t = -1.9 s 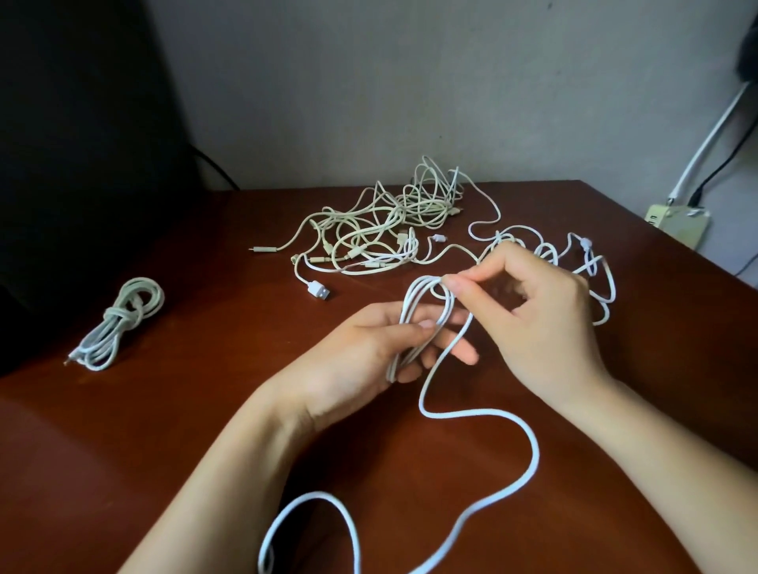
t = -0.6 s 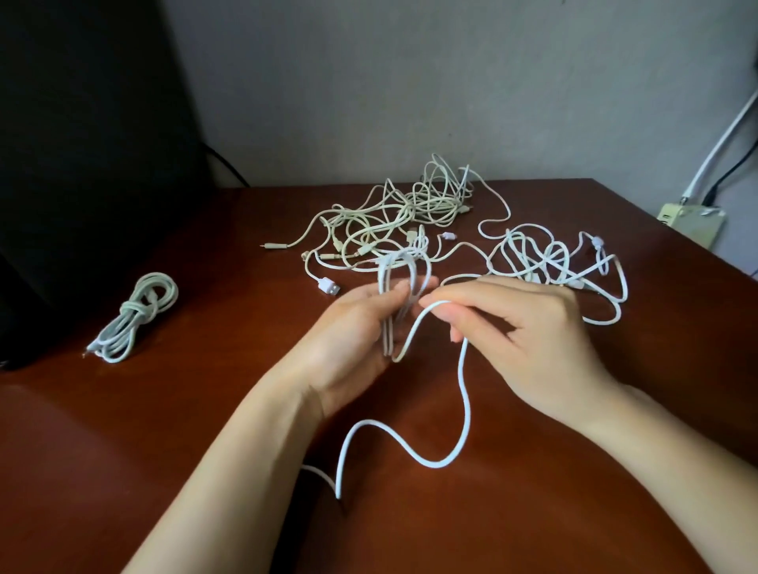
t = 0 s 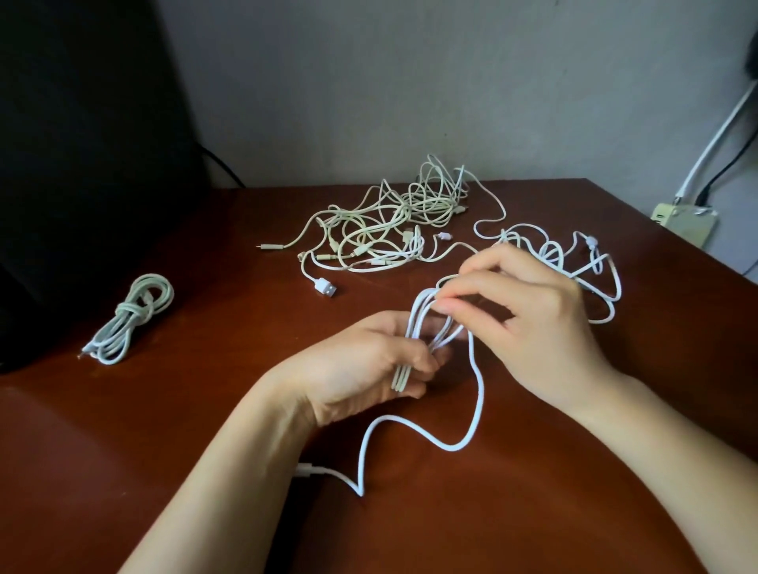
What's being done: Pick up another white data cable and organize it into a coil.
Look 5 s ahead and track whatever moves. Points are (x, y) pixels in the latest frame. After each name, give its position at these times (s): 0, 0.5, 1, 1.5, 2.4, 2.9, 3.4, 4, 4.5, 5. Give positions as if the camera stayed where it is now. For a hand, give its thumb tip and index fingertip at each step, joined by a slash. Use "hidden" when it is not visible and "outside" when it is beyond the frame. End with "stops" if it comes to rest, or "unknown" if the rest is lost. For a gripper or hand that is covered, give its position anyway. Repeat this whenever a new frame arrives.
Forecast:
white data cable: (426, 331) (428, 325) (423, 320) (430, 324) (422, 318) (339, 277) (348, 288) (323, 284) (402, 328) (454, 341)
left hand: (438, 377)/(468, 353) (448, 323)/(445, 343) (454, 314)/(470, 352) (460, 304)/(488, 343) (471, 321)/(468, 322) (372, 251)/(376, 247) (379, 259)/(373, 257) (330, 240)/(356, 246) (418, 268)/(434, 333) (486, 409)/(487, 391)
right hand: (442, 289)/(441, 288) (438, 293)/(436, 271) (457, 284)/(440, 274) (449, 280)/(437, 290) (451, 275)/(418, 303) (429, 297)/(429, 315) (411, 332)/(416, 335) (412, 342)/(404, 310) unknown

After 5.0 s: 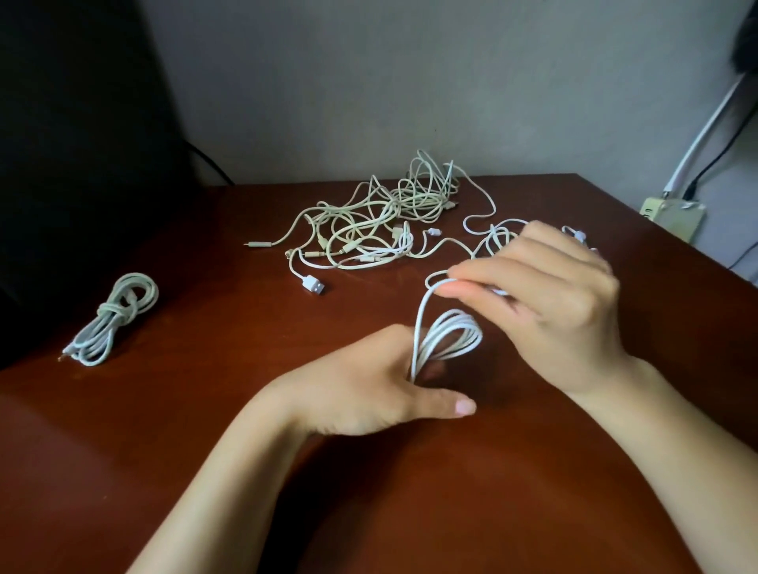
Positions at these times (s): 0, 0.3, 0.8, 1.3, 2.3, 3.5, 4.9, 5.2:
white data cable: (441, 337) (425, 311) (365, 291) (424, 333) (378, 293) (435, 325) (407, 306) (408, 308)
left hand: (473, 404)/(475, 387) (459, 318)/(453, 347) (340, 239)/(379, 286) (421, 297)/(391, 333) (357, 271)/(371, 283) (461, 333)/(462, 349) (408, 266)/(424, 311) (403, 273)/(429, 307)
right hand: (445, 262)/(459, 266) (440, 288)/(438, 303) (407, 316)/(424, 343) (401, 318)/(404, 321) (401, 325)/(403, 336) (413, 304)/(422, 289) (420, 292)/(410, 277) (422, 279)/(421, 238)

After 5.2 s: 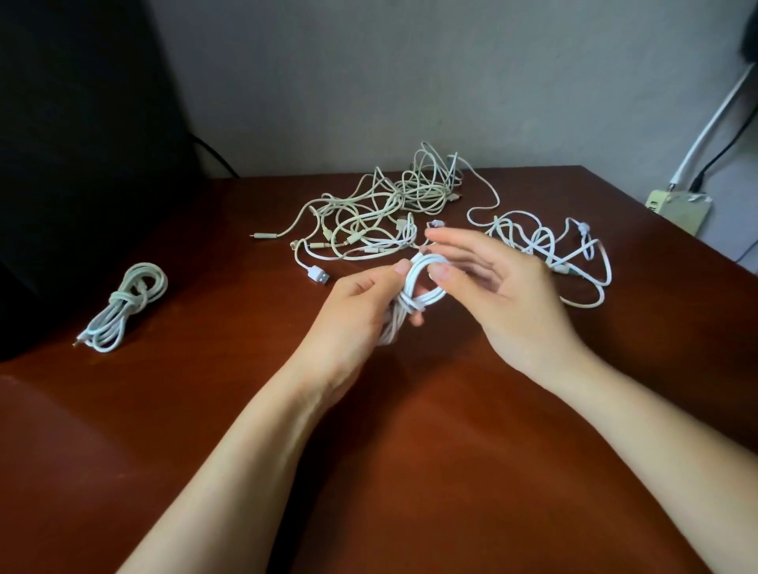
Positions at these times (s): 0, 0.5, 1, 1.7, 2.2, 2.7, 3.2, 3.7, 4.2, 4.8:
white data cable: (411, 296) (408, 300) (404, 295) (419, 282) (420, 287) (424, 293) (433, 276) (424, 270) (440, 262) (440, 267)
left hand: (407, 262)/(431, 296) (404, 263)/(418, 310) (408, 261)/(406, 297) (435, 297)/(419, 272) (439, 299)/(436, 290) (447, 308)/(452, 294) (434, 285)/(442, 275) (426, 277)/(442, 259) (436, 274)/(456, 257) (449, 279)/(464, 272)
right hand: (425, 268)/(424, 227) (430, 273)/(419, 272) (424, 279)/(414, 282) (438, 261)/(432, 260) (440, 262)/(430, 261) (445, 257)/(433, 242) (463, 237)/(439, 242) (436, 265)/(427, 227) (445, 253)/(436, 224) (446, 263)/(434, 235)

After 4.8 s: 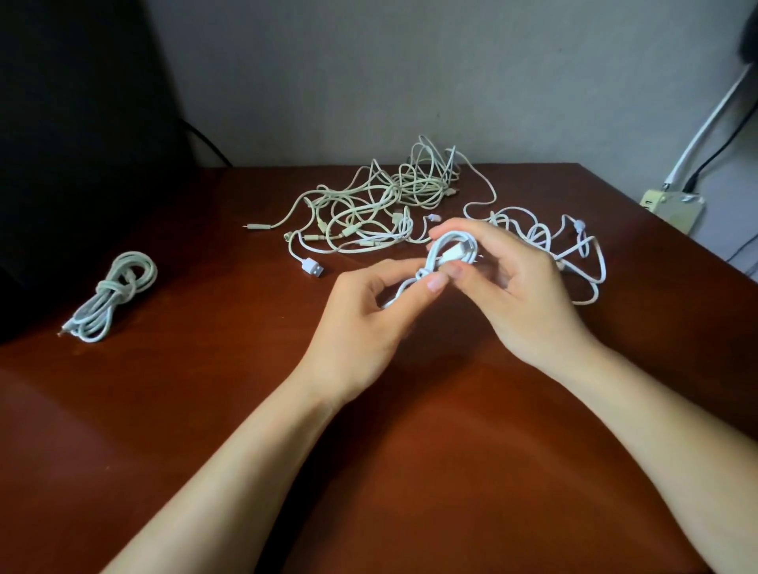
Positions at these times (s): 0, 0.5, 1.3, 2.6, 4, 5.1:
white data cable: (436, 260) (442, 265) (423, 268) (429, 287) (422, 306) (260, 261)
left hand: (446, 273)/(460, 266) (436, 274)/(451, 275) (428, 281)/(436, 261) (426, 284)/(433, 268) (414, 249)/(449, 281) (267, 282)/(249, 250)
right hand: (442, 256)/(431, 228) (451, 237)/(441, 241) (439, 261)/(429, 230) (431, 274)/(412, 230) (440, 256)/(405, 233) (286, 233)/(275, 226)

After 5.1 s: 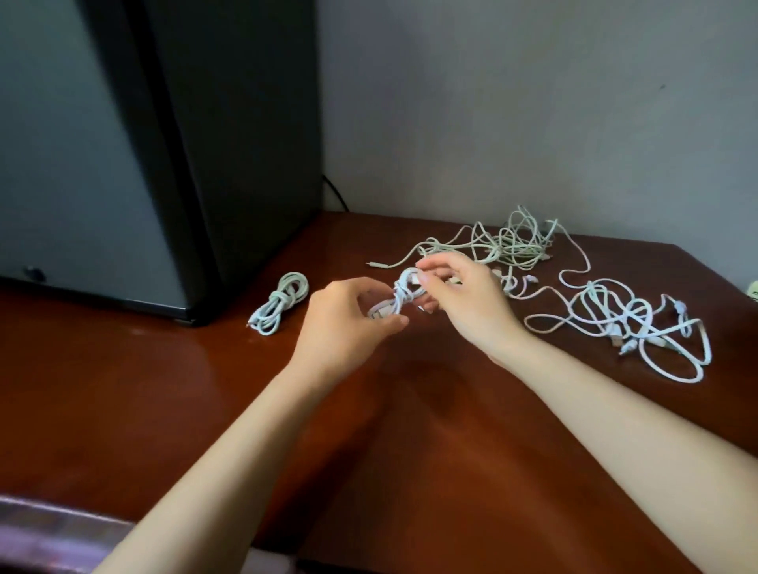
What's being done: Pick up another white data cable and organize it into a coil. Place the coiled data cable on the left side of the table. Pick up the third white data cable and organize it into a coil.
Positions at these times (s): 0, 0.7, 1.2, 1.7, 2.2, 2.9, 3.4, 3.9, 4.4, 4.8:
white data cable: (400, 295) (309, 311) (310, 319) stops
white data cable: (598, 311) (598, 311) (598, 311) (598, 311) (605, 315) (606, 313) (571, 325) (514, 290) (512, 301) (535, 302)
left hand: (409, 312)/(396, 285) (321, 322)/(303, 294) (459, 280)/(451, 259) (544, 335)/(535, 288) (545, 343)/(551, 307) (525, 317)/(512, 264) (608, 348)/(593, 337) (485, 256)/(515, 260) (479, 266)/(509, 266) (497, 258)/(526, 270)
right hand: (421, 276)/(415, 270) (320, 295)/(320, 277) (476, 276)/(462, 263) (594, 316)/(580, 295) (551, 340)/(546, 304) (688, 282)/(664, 280) (617, 302)/(600, 302) (552, 337)/(549, 306) (528, 359)/(518, 319) (551, 337)/(552, 303)

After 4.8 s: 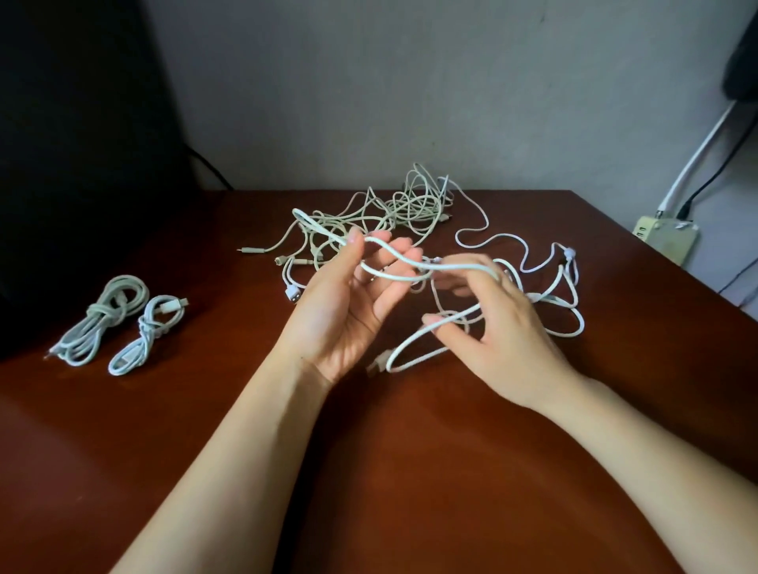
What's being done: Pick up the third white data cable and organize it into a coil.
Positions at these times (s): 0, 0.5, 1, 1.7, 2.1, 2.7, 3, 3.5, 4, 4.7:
white data cable: (420, 272) (445, 272) (540, 234) (532, 242) (525, 248) (489, 235) (463, 239) (435, 273) (421, 292) (448, 306)
thin white USB cable: (296, 279) (296, 279) (394, 277) (294, 287) stops
left hand: (360, 228)/(391, 239) (393, 228)/(443, 265) (410, 291)/(419, 287) (391, 274)/(396, 254) (468, 352)/(452, 327) (428, 261)/(441, 287) (366, 221)/(391, 249) (359, 229)/(375, 244) (348, 227)/(364, 231) (422, 247)/(432, 259)
right hand: (425, 314)/(426, 274) (439, 288)/(427, 291) (528, 220)/(517, 234) (541, 223)/(526, 240) (535, 225)/(520, 244) (522, 234)/(561, 193) (456, 283)/(462, 207) (444, 295)/(452, 248) (424, 350)/(423, 358) (462, 271)/(450, 227)

